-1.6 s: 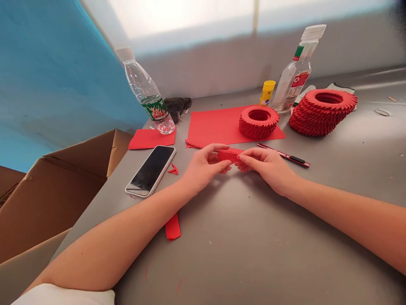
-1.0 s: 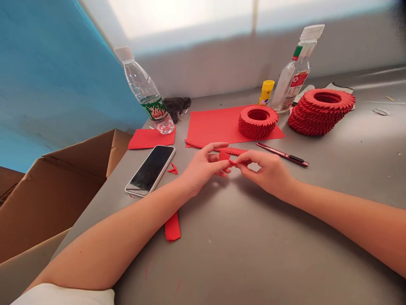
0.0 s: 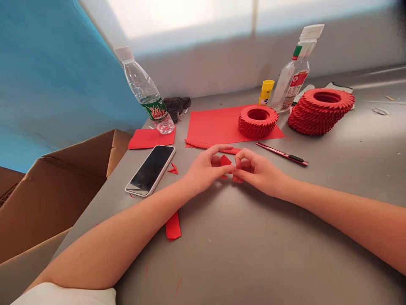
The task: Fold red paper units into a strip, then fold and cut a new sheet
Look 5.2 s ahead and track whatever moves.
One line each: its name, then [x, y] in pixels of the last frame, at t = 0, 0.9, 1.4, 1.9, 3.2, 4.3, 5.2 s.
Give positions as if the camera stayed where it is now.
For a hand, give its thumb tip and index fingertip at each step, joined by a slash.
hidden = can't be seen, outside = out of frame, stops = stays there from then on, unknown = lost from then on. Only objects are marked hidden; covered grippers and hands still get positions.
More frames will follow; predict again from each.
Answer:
small folded red paper unit: [228, 164] [229, 168] [233, 176] [234, 174] [235, 159] [231, 165] [233, 163]
left hand: [237, 167]/[236, 149] [236, 170]/[239, 152] [240, 178]/[243, 151] [234, 165]/[236, 141] [234, 160]/[239, 156] [234, 161]/[234, 156] [233, 165]/[236, 167]
right hand: [234, 171]/[241, 168] [238, 175]/[237, 167] [237, 169]/[234, 172] [241, 169]/[231, 170] [241, 157]/[237, 160] [243, 164]/[233, 168] [238, 164]/[236, 167]

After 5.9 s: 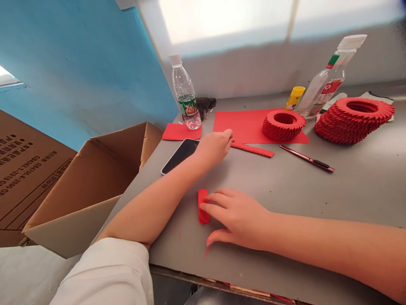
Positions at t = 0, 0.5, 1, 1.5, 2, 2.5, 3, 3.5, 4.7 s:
small folded red paper unit: [232, 140] hidden hidden hidden hidden hidden hidden [219, 152] [219, 152]
small red paper piece: [203, 207] [238, 165] [251, 153] [251, 150] [250, 149] [253, 153] [257, 158] stops
left hand: [231, 139]/[230, 141] [258, 152]/[263, 159] [257, 158]/[263, 154] [254, 155]/[250, 141] [254, 154]/[251, 142] [253, 148]/[253, 150] [254, 157]/[257, 157] [259, 160]/[263, 150] [255, 160]/[260, 151]
right hand: [209, 243]/[206, 211] [250, 160]/[245, 164] [260, 153]/[258, 154] [261, 153]/[259, 152] [260, 153]/[260, 157] [261, 155]/[258, 156] [261, 154]/[257, 156] [261, 155]/[258, 158] [260, 157]/[257, 157]

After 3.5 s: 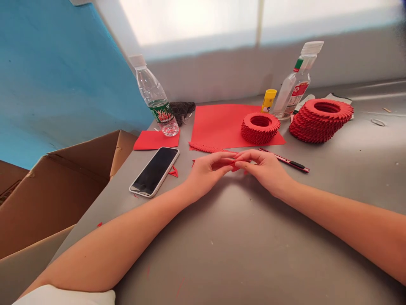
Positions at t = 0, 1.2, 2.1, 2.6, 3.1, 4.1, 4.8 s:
small red paper piece: [235, 165] [235, 167] [231, 172] [230, 176] stops
left hand: [236, 168]/[240, 157] [232, 168]/[236, 158] [228, 174]/[234, 171] [225, 174]/[226, 178] [228, 175]/[228, 177] stops
right hand: [237, 163]/[236, 165] [236, 165]/[234, 165] [234, 167]/[237, 172] [239, 171]/[240, 174] [240, 177]/[237, 182] [240, 176]/[234, 178] [239, 176]/[234, 179]

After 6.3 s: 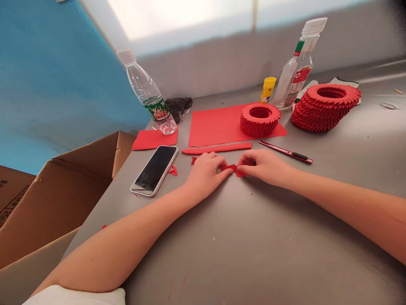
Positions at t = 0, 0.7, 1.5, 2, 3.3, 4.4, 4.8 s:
small red paper piece: [232, 169] [235, 169] [236, 170] [236, 170] [229, 161] [229, 161] [227, 159]
left hand: [233, 170]/[225, 172] [231, 169]/[228, 170] [235, 173]/[235, 174] [231, 178]/[228, 181] [239, 166]/[236, 144] [241, 166]/[238, 146] [234, 161]/[229, 140]
right hand: [240, 168]/[242, 173] [236, 175]/[237, 170] [238, 172]/[235, 170] [236, 177]/[237, 172] [240, 160]/[238, 167] [241, 159]/[238, 162] [242, 162]/[236, 164]

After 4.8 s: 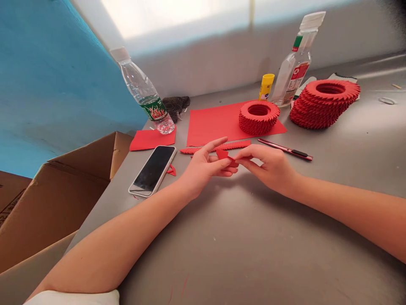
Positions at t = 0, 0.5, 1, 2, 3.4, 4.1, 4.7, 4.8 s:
small red paper piece: [226, 158] [224, 161] [226, 159] [233, 169] [236, 173] [228, 172] [231, 156] [231, 157]
left hand: [233, 160]/[228, 139] [235, 161]/[229, 142] [234, 164]/[231, 146] [240, 171]/[241, 147] [231, 170]/[235, 140] [233, 165]/[233, 145] [232, 157]/[232, 151] [232, 156]/[233, 152]
right hand: [241, 161]/[236, 162] [238, 166]/[236, 169] [236, 168]/[239, 165] [241, 169]/[232, 169] [238, 164]/[238, 166] [237, 167]/[231, 170] [235, 155]/[233, 163] [235, 157]/[232, 162]

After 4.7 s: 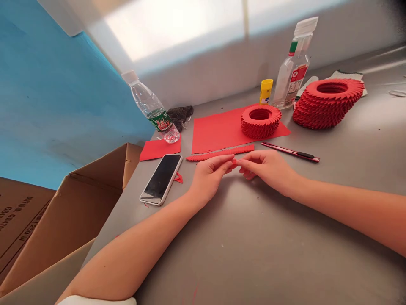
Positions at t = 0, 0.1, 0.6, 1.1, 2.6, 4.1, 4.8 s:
small red paper piece: [235, 162] [235, 163] [236, 164] [237, 166] [234, 161] [294, 117] [210, 184]
long strip of interlocked red paper units: [220, 153] [220, 153] [220, 153] [220, 153] [220, 153] [223, 147] [172, 208]
left hand: [235, 162]/[236, 157] [236, 162]/[237, 158] [234, 165]/[236, 165] [240, 168]/[238, 167] [229, 166]/[235, 155] [263, 143]/[261, 135] [207, 198]/[209, 176]
right hand: [239, 160]/[237, 168] [239, 163]/[237, 167] [241, 163]/[240, 167] [242, 166]/[238, 168] [241, 160]/[236, 162] [303, 114]/[298, 113] [215, 182]/[216, 182]

